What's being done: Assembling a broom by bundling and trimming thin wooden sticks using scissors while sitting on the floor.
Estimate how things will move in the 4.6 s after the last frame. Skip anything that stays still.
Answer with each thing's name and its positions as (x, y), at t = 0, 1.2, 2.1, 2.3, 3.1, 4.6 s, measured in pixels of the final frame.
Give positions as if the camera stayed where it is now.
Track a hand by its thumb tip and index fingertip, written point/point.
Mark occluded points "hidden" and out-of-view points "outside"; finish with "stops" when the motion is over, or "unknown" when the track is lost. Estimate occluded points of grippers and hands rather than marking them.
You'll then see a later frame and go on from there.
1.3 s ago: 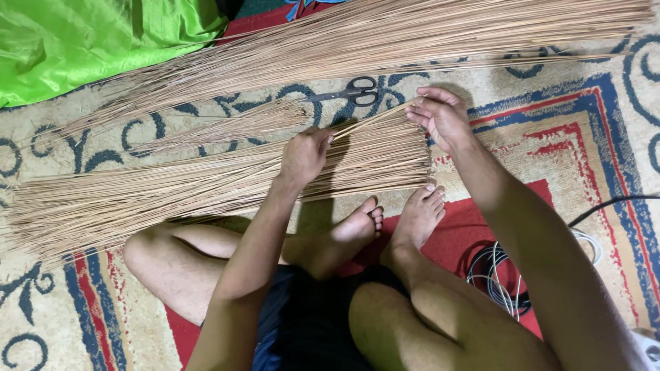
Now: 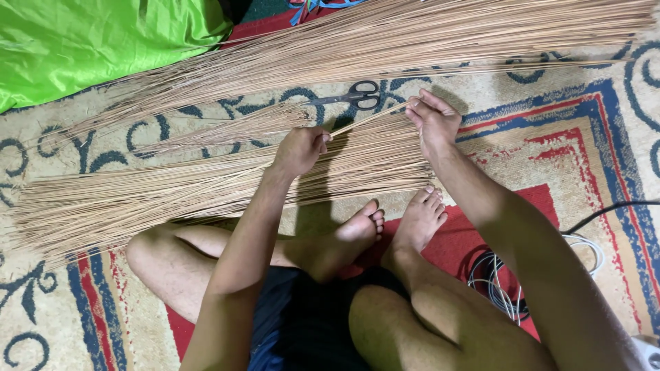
a few thin wooden sticks: (270, 163) (262, 169) (305, 154) (342, 139) (394, 106) (399, 157)
left hand: (327, 139)/(330, 143) (308, 166)/(312, 163) (314, 160)/(318, 155) (295, 163)/(297, 156) (299, 138)/(298, 134) (311, 155)/(308, 149)
right hand: (412, 101)/(422, 91) (372, 155)/(365, 152) (347, 151)/(347, 151) (371, 141)/(372, 142) (341, 122)/(341, 121) (325, 151)/(327, 157)

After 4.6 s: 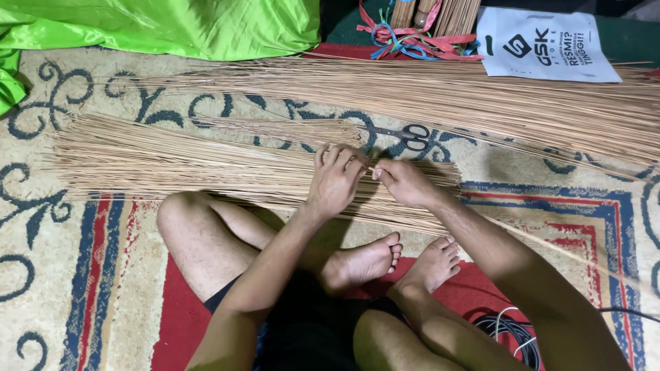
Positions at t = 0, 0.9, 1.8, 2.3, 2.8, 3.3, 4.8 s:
black-handled scissors: (400, 135) (400, 135) (380, 112) (355, 116) (346, 116) (345, 128) (400, 133)
a few thin wooden sticks: (443, 200) (408, 188) (378, 185) (380, 191) (377, 190) (382, 197) (392, 183)
left hand: (363, 173)/(362, 167) (323, 139)/(325, 128) (319, 139)/(323, 129) (327, 141)/(331, 130) (329, 142)/(334, 130) (333, 153)/(339, 143) (259, 135)/(235, 132)
right hand: (377, 174)/(376, 180) (383, 151)/(381, 150) (396, 124)/(397, 114) (368, 133)/(384, 119) (355, 135)/(375, 120) (358, 144)/(369, 128) (373, 174)/(376, 184)

